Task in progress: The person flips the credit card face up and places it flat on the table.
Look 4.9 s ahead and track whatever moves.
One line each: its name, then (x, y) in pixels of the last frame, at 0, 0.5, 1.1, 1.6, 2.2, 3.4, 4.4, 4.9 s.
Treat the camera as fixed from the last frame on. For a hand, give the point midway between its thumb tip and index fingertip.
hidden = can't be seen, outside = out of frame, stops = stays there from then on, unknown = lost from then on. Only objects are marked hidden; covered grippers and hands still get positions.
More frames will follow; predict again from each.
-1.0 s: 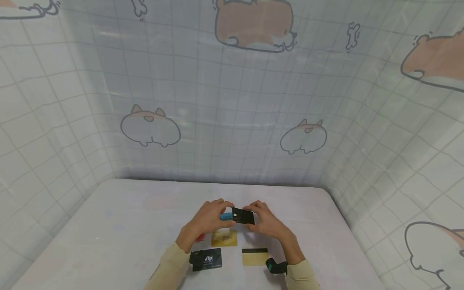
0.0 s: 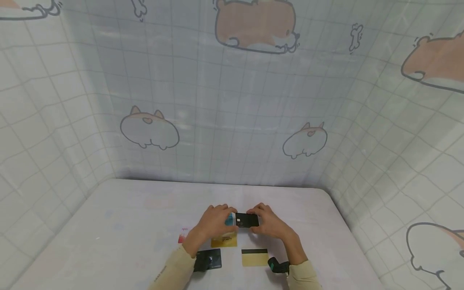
black chip card: (247, 220) (248, 225) (248, 230) (248, 231) (247, 226) (249, 231) stops
left hand: (231, 223) (233, 228) (231, 234) (231, 234) (232, 228) (236, 243) (237, 246) (239, 256)
right hand: (242, 224) (244, 229) (243, 234) (243, 234) (242, 228) (257, 240) (255, 239) (256, 246)

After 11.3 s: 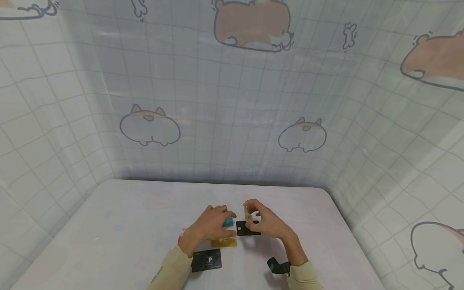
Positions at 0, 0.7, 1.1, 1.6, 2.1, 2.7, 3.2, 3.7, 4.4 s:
gold card with black magnetic stripe: (248, 217) (249, 217) (251, 216) (249, 218) (250, 219) (250, 223) (249, 224) (251, 232) (260, 256)
left hand: (229, 228) (230, 228) (231, 224) (233, 223) (235, 222) (235, 227) (233, 226) (237, 233) (244, 262)
right hand: (239, 217) (237, 219) (237, 218) (236, 221) (237, 223) (237, 227) (241, 226) (247, 225) (247, 229)

